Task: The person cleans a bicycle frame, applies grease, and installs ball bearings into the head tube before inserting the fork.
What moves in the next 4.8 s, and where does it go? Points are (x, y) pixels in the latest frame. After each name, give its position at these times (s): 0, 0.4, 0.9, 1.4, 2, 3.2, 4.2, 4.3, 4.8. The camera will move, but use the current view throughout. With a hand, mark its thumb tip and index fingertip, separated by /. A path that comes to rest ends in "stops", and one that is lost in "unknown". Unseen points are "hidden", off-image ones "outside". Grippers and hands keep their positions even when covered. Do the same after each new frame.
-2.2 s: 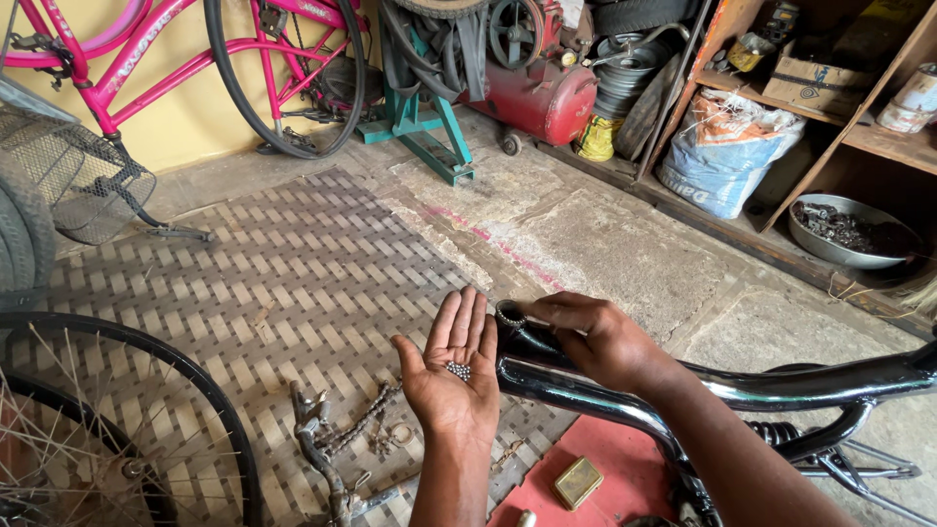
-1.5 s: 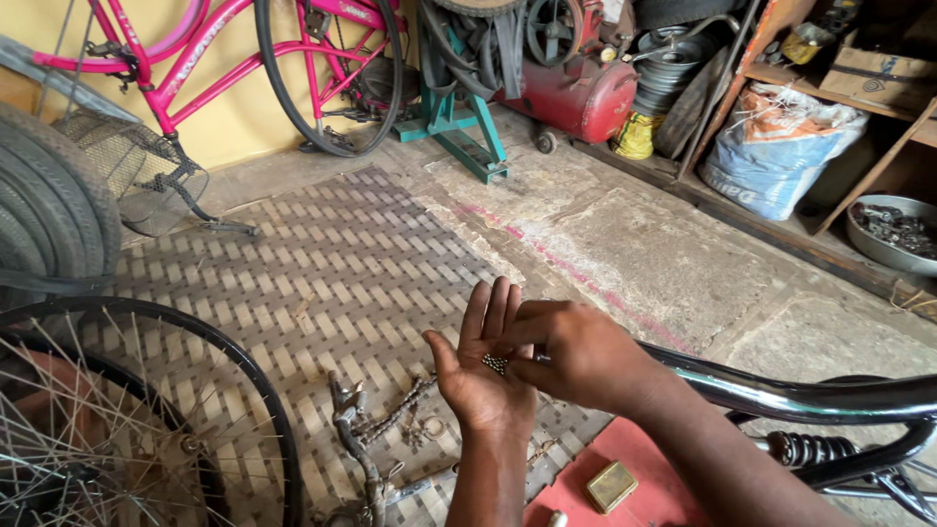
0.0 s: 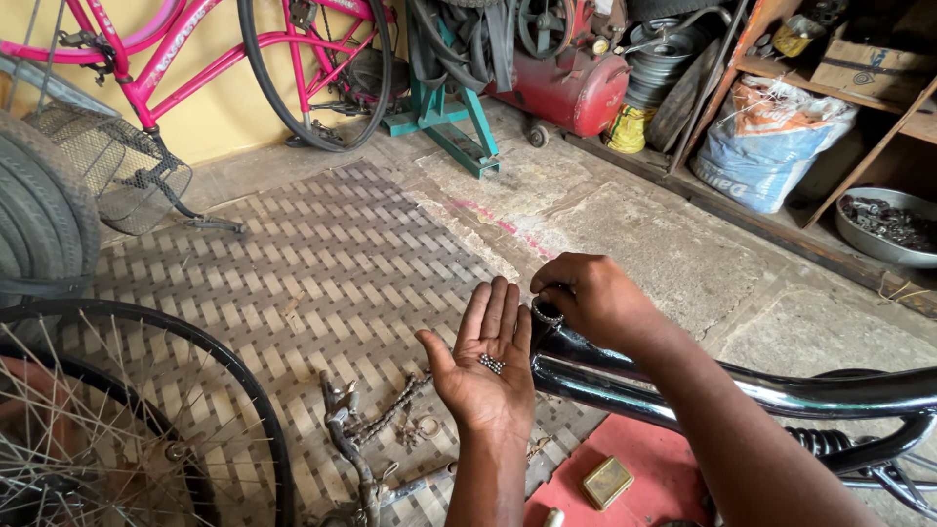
left hand: (412, 335)/(488, 283) (411, 334)/(486, 283) (412, 334)/(486, 284) (405, 330)/(477, 277) (403, 328)/(470, 273) (405, 331)/(482, 275) stops
right hand: (547, 297)/(537, 286) (547, 299)/(533, 286) (576, 310)/(543, 294) (521, 363)/(510, 346) (512, 353)/(507, 341) (573, 289)/(557, 283) (508, 366)/(493, 343) (508, 367)/(492, 346) (509, 334)/(502, 331)

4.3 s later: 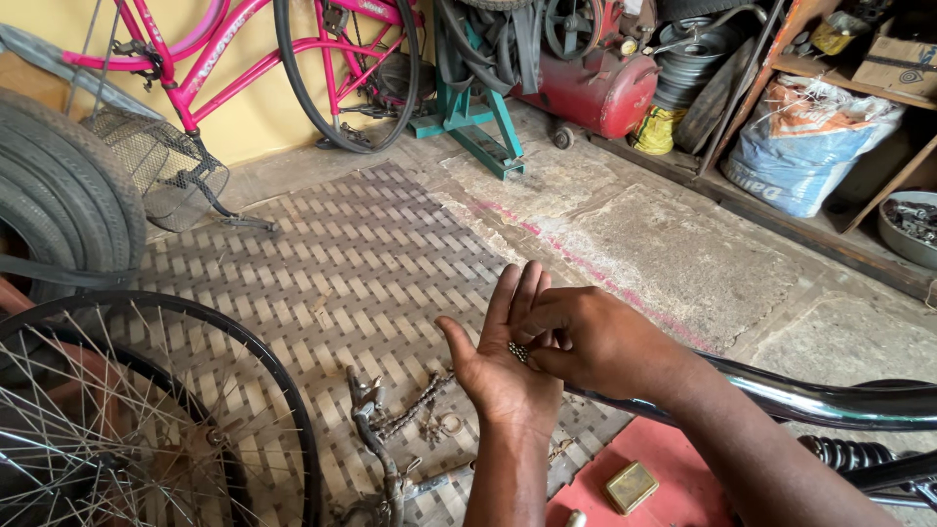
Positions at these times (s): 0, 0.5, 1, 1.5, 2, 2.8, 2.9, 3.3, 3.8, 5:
left hand: (430, 322)/(511, 270) (437, 318)/(513, 269) (453, 321)/(523, 274) (450, 322)/(522, 274) (446, 321)/(514, 275) (416, 331)/(497, 259) (417, 334)/(493, 261) (421, 332)/(498, 264) stops
right hand: (537, 364)/(521, 343) (538, 332)/(531, 329) (598, 296)/(597, 294) (596, 297)/(590, 297) (617, 334)/(584, 295) (538, 360)/(522, 337) (532, 358)/(524, 339) (528, 352)/(529, 340) (598, 279)/(591, 283) (609, 292)/(604, 274)

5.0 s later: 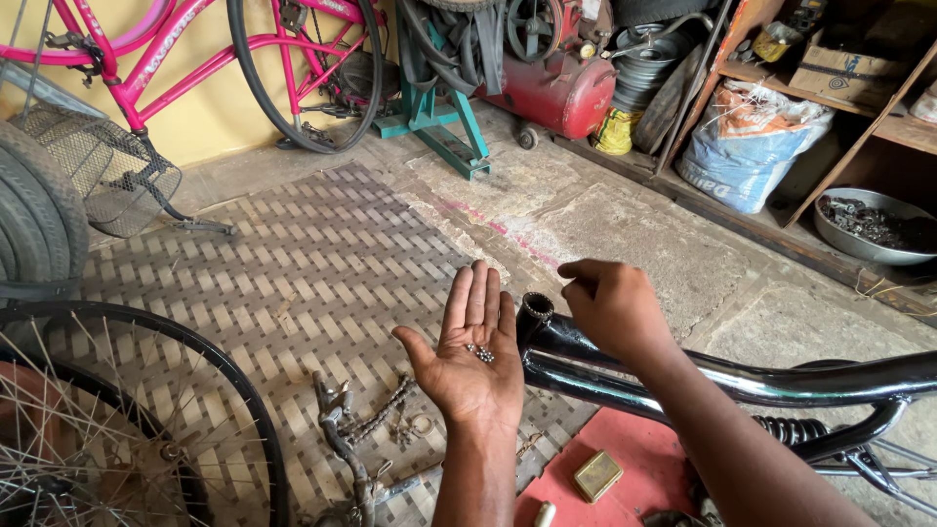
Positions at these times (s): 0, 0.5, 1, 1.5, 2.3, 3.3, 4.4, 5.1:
right hand: (573, 289)/(568, 271) (559, 290)/(558, 290) (549, 288)/(556, 284) (517, 350)/(503, 332) (502, 348)/(499, 334) (562, 309)/(569, 314) (565, 297)/(570, 312) (504, 360)/(490, 338)

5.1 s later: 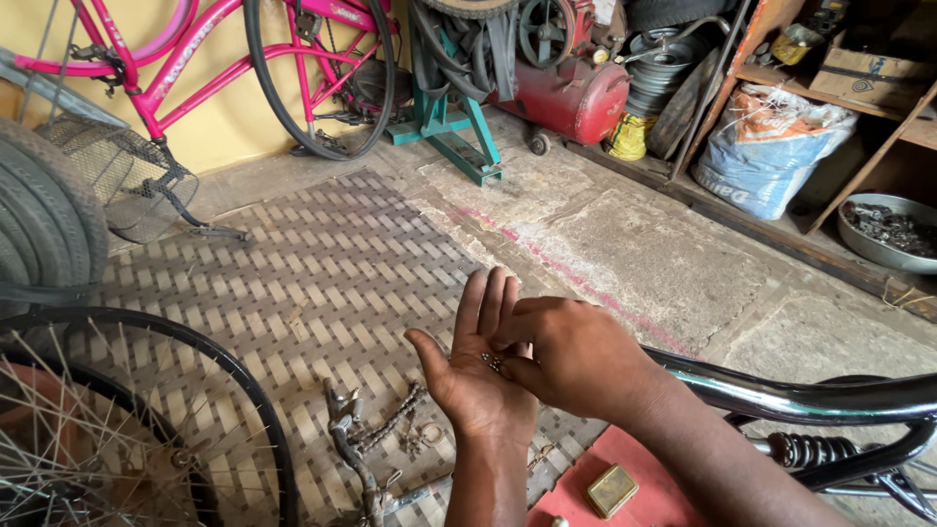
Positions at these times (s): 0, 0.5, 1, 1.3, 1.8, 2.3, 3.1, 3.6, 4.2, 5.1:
right hand: (508, 370)/(493, 348) (509, 355)/(503, 334) (569, 308)/(572, 318) (568, 312)/(568, 320) (564, 308)/(570, 319) (523, 352)/(507, 340) (493, 362)/(493, 353) (521, 300)/(514, 293) (535, 311)/(532, 300) (531, 305)/(525, 294)

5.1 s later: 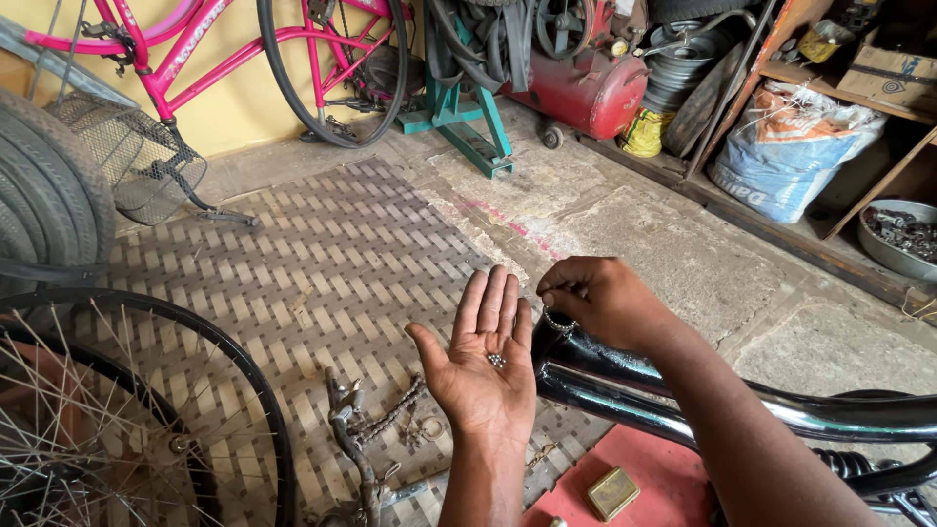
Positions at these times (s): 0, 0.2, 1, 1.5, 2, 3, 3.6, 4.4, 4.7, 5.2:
bunch of small steel ball bearings: (496, 359) (495, 359) (495, 354) (494, 354) (493, 357) (492, 362) (490, 360) (492, 354) (506, 336) (551, 461)
left hand: (403, 330)/(484, 272) (400, 330)/(481, 272) (396, 328)/(480, 268) (398, 328)/(480, 268) (397, 326)/(480, 268) (402, 333)/(481, 273) (398, 333)/(478, 272) (396, 324)/(477, 261) (393, 317)/(481, 234) (386, 450)/(514, 307)
right hand: (548, 300)/(542, 289) (550, 302)/(545, 288) (505, 360)/(505, 344) (513, 362)/(508, 344) (546, 295)/(541, 285) (575, 308)/(543, 299) (587, 315)/(542, 286) (601, 316)/(583, 271) (625, 344)/(622, 306) (610, 477)/(588, 450)

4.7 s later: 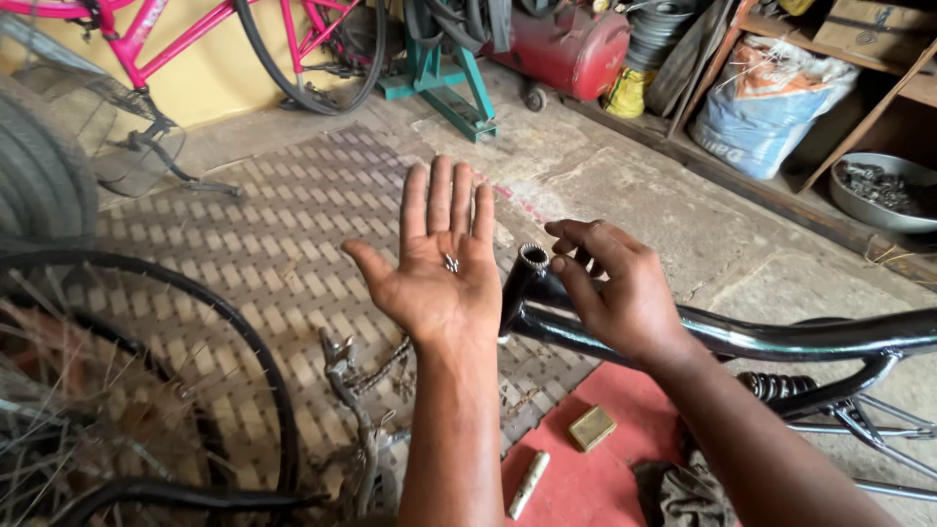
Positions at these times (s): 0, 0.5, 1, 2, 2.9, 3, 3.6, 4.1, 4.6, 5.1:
bunch of small steel ball bearings: (451, 263) (474, 351) (457, 319) (440, 379) (517, 324) (523, 315) hidden hidden hidden hidden
small yellow rectangular container: (591, 427) (591, 427) (591, 427) (600, 501) hidden hidden (580, 331) (594, 321) (497, 318) (487, 313)
left hand: (341, 248)/(424, 168) (316, 337)/(435, 217) (338, 286)/(440, 212) (295, 355)/(415, 261) (398, 280)/(508, 212) (400, 270)/(512, 195) (492, 242)/(582, 194) (641, 386)/(598, 293) (501, 374)/(487, 312) (471, 344)/(449, 297)
right hand: (560, 264)/(556, 229) (565, 398)/(546, 377) (601, 442)/(586, 413) (590, 478)/(580, 439) (572, 451)/(573, 400) (576, 441)/(579, 386) (613, 405)/(628, 323) (637, 427)/(624, 324) (544, 421)/(543, 417) (525, 422)/(516, 419)

